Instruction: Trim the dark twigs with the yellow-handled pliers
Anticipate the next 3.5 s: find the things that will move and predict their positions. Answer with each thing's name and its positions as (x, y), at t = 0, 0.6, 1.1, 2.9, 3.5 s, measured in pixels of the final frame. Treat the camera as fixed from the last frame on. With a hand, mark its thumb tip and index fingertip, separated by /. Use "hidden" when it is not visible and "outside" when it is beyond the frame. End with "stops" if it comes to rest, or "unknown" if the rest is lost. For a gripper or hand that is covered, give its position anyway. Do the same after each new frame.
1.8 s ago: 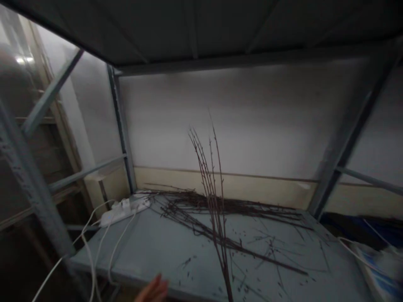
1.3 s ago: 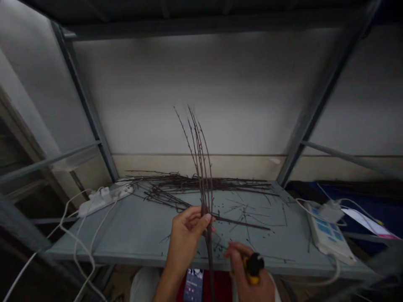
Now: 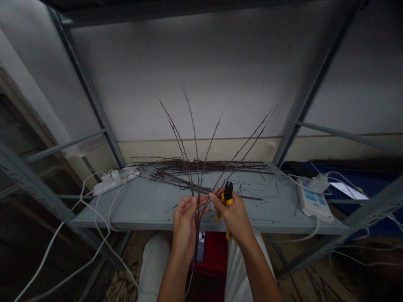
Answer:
branched dark twig bunch: (199, 193) (198, 194) (203, 197) (226, 179) (219, 184)
yellow-handled pliers: (227, 201) (223, 201) (224, 202) (242, 197) (240, 199)
left hand: (198, 200)/(198, 201) (199, 201)/(196, 201) (204, 202)/(201, 204) (209, 215)/(212, 209) (220, 189)/(217, 191)
right hand: (211, 192)/(214, 195) (208, 194)/(210, 195) (209, 195)/(208, 194) (228, 189)/(228, 194) (224, 191)/(224, 195)

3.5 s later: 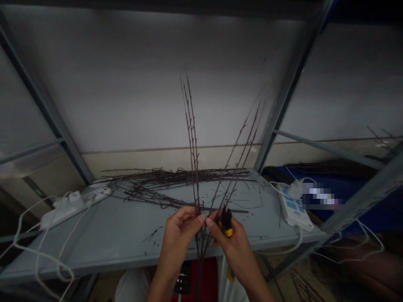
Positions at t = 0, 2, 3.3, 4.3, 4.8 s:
branched dark twig bunch: (203, 210) (216, 239) (223, 252) (217, 237) (220, 240)
yellow-handled pliers: (227, 228) hidden (246, 252) (246, 227) (247, 215)
left hand: (204, 217)/(202, 218) (228, 258)/(219, 253) (233, 262)/(222, 246) (230, 260)/(222, 251) (232, 266)/(220, 251)

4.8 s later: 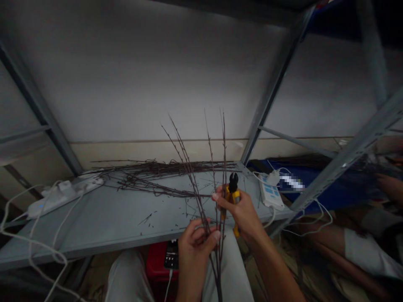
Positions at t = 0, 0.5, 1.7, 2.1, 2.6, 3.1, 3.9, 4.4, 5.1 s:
branched dark twig bunch: (211, 214) (212, 222) (210, 212) (211, 196) (212, 193) (215, 199) (217, 199) (213, 194) (213, 185)
yellow-handled pliers: (233, 193) (236, 199) (233, 210) (233, 210) (235, 210) (247, 212) (233, 199) (235, 181) (235, 166)
left hand: (220, 231)/(210, 224) (213, 232)/(207, 225) (207, 221)/(200, 213) (211, 196)/(209, 200) (213, 187)/(212, 190) (218, 206)/(216, 205) (225, 207)/(225, 211) (219, 204)/(219, 207) (219, 205)/(220, 209)
right hand: (214, 196)/(218, 193) (219, 200)/(221, 197) (215, 219)/(222, 208) (214, 220)/(221, 208) (217, 218)/(222, 207) (228, 212)/(235, 199) (231, 192)/(234, 198) (218, 187)/(220, 186) (219, 171)/(221, 171)

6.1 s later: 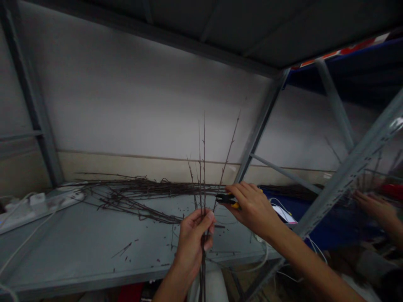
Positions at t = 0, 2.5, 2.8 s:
branched dark twig bunch: (204, 210) (208, 183) (201, 199)
yellow-handled pliers: (231, 202) (247, 173) (241, 180)
right hand: (225, 201)/(227, 192) (228, 170)/(229, 174) (226, 178)/(227, 174)

